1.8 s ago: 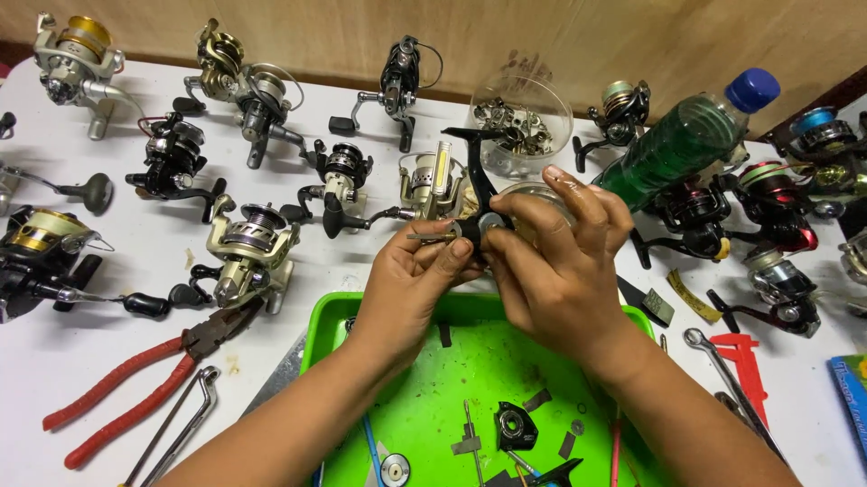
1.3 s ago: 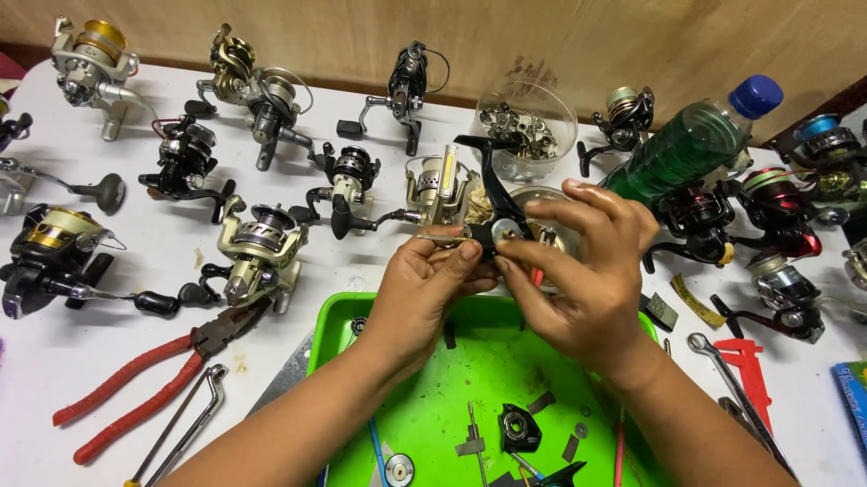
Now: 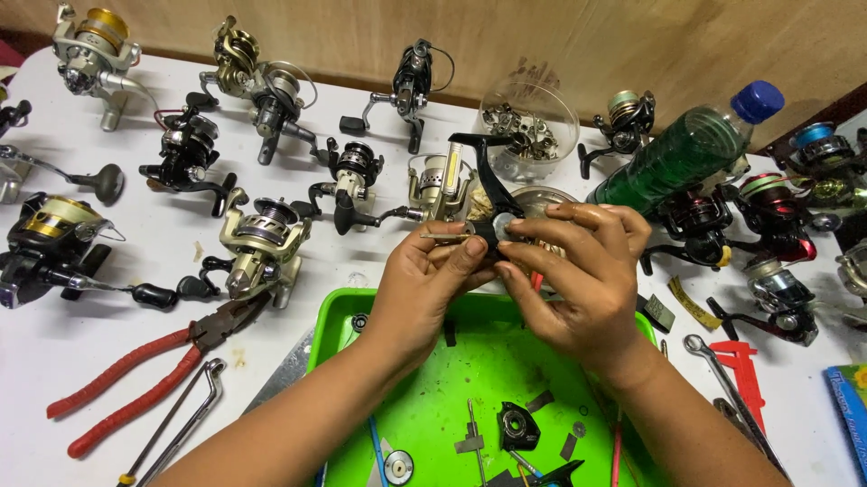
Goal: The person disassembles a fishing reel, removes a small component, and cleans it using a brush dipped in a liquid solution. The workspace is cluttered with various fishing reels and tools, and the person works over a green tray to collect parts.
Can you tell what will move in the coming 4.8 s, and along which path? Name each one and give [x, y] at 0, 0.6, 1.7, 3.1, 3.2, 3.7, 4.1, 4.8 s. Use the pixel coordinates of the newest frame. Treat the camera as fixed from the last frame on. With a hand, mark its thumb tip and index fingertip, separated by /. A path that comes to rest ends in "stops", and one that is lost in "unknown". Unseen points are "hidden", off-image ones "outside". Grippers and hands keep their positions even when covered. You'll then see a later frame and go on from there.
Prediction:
black reel body with silver gear: [499, 208] [507, 212] [526, 223] [514, 218] [516, 218] [508, 225] [499, 230] [507, 240]
left hand: [476, 247]/[465, 234] [484, 255]/[470, 241] [496, 273]/[480, 248] [480, 252]/[468, 239] [480, 253]/[470, 239] [487, 261]/[476, 234] [480, 262]/[447, 207] [482, 271]/[458, 213]
right hand: [500, 259]/[505, 249] [514, 249]/[516, 247] [522, 264]/[557, 199] [507, 260]/[509, 259] [506, 261]/[509, 259] [524, 280]/[507, 282] [495, 289]/[512, 277] [494, 295]/[522, 242]

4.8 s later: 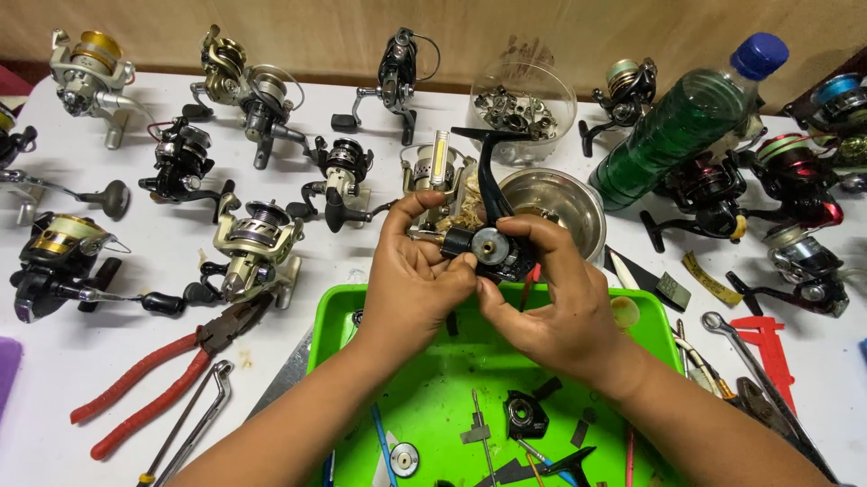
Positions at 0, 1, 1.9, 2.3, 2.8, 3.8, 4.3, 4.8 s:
black reel body with silver gear: [494, 226] [499, 229] [507, 227] [500, 217] [506, 219] [491, 209] [440, 174] [409, 154]
left hand: [472, 259]/[444, 201] [476, 261]/[457, 212] [472, 257]/[466, 210] [470, 246]/[440, 191] [479, 250]/[445, 194] [463, 233]/[419, 179] [415, 206]/[359, 165] [387, 193]/[329, 157]
right hand: [484, 283]/[507, 227] [485, 291]/[504, 248] [497, 287]/[522, 247] [486, 283]/[514, 237] [489, 256]/[491, 259] [655, 444]/[656, 399] [822, 287]/[842, 250] [558, 263]/[547, 234]

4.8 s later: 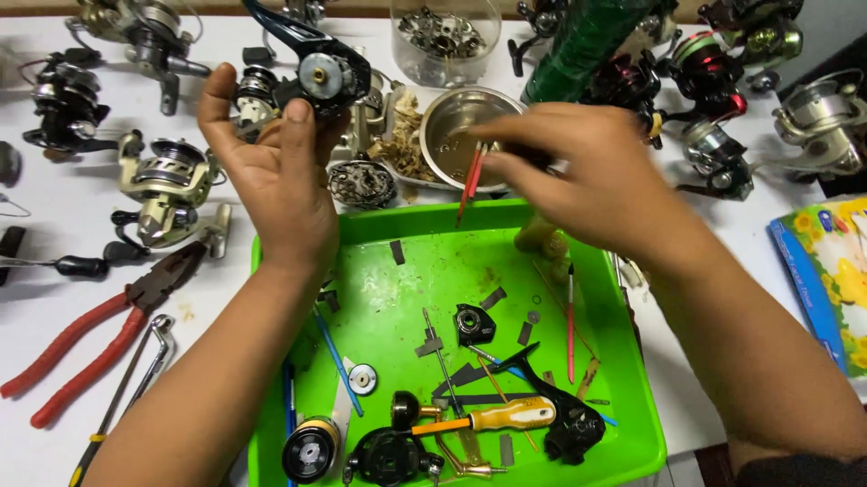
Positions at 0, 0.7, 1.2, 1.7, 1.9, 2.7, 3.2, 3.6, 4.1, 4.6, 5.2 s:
black reel body with silver gear: [320, 64] [341, 75] [342, 75] [347, 75] [351, 79] [350, 79] [429, 123] [446, 138] [448, 140] [454, 147] [450, 149]
black reel side cover: [474, 325] [474, 325] [474, 325] [474, 325] [474, 325] [474, 325] [470, 325] [474, 329] [474, 327] [592, 207] [538, 272]
left hand: [301, 107]/[231, 74] [324, 118]/[259, 79] [332, 117]/[266, 73] [338, 120]/[268, 73] [333, 118]/[257, 72] [335, 123]/[287, 72] [410, 170]/[401, 118] [427, 186]/[428, 139] [430, 187]/[428, 145] [435, 193]/[434, 151] [433, 188]/[429, 143]
right hand: [483, 162]/[471, 135] [409, 138]/[413, 139] [413, 137]/[419, 143] [387, 138]/[402, 136] [403, 125]/[402, 127] [449, 124]/[441, 106] [487, 343]/[466, 311] [482, 347]/[469, 313] [479, 346]/[469, 313] [633, 222]/[579, 176] [561, 281]/[533, 255]

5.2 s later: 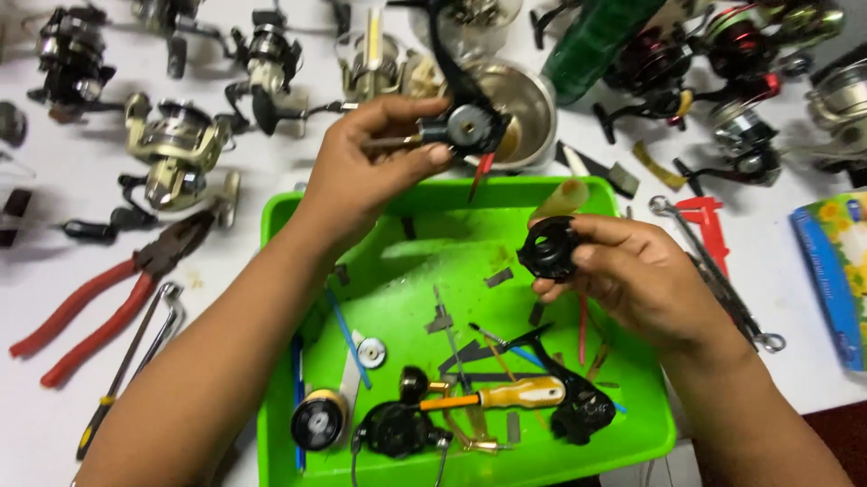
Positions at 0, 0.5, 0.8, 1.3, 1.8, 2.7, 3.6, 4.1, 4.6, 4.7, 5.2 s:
black reel body with silver gear: [467, 114] [403, 106] [359, 154] [367, 266] [394, 275] [385, 278] stops
black reel side cover: [551, 249] [501, 275] [503, 281] [572, 270] [577, 281] [491, 296] stops
small metal bearing: hidden hidden hidden hidden hidden hidden hidden [497, 86] [510, 70] stops
left hand: [448, 155]/[444, 108] [383, 144]/[378, 92] [335, 192]/[329, 143] [355, 294]/[350, 265] [383, 305]/[379, 283] [431, 149]/[438, 127] [443, 108]/[450, 94] [489, 65]/[497, 45] [502, 70]/[510, 62] [502, 75]/[509, 64] [496, 76]/[507, 62]
right hand: [574, 259]/[546, 233] [518, 272]/[501, 252] [516, 283]/[497, 256] [598, 269]/[576, 240] [601, 279]/[577, 254] [519, 123]/[500, 108] [482, 137]/[475, 143] [498, 99]/[507, 90] [518, 81]/[513, 59] stops

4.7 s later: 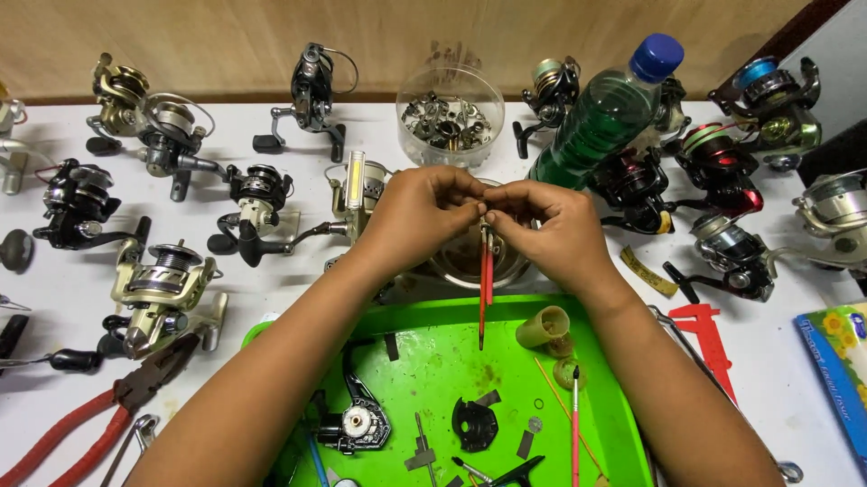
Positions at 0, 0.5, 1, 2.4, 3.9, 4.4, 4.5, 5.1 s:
left hand: [477, 208]/[484, 196] [471, 209]/[482, 195] [477, 219]/[489, 191] [474, 208]/[482, 204] [477, 211]/[486, 209] stops
right hand: [492, 214]/[485, 194] [495, 211]/[491, 194] [488, 216]/[486, 202] [491, 213]/[488, 204] [487, 217]/[491, 205] [495, 211]/[492, 213] [494, 211]/[491, 213] [488, 220]/[488, 204]

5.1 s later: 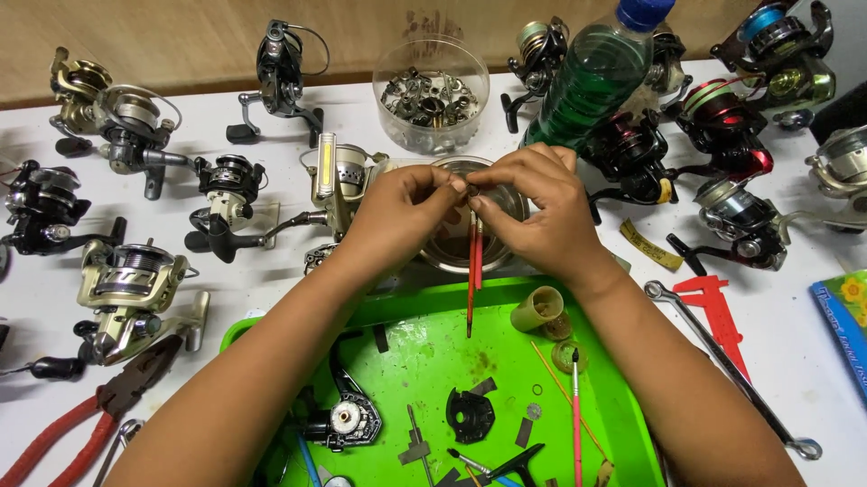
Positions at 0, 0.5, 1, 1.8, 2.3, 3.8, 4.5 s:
small metal bearing: [469, 188] [468, 190] [460, 178] [449, 176] [454, 183] stops
long orange-red paintbrush: [471, 275] [471, 275] [471, 275] [470, 232] [488, 165] [571, 186] [571, 188]
left hand: [456, 187]/[467, 193] [464, 190]/[472, 184] [453, 179]/[463, 170] [443, 176]/[457, 169] [447, 193]/[452, 175] stops
right hand: [470, 199]/[469, 181] [466, 197]/[472, 179] [494, 219]/[476, 220] [494, 223]/[473, 219] [470, 202]/[464, 193] [513, 181]/[522, 180] [506, 180]/[511, 183]

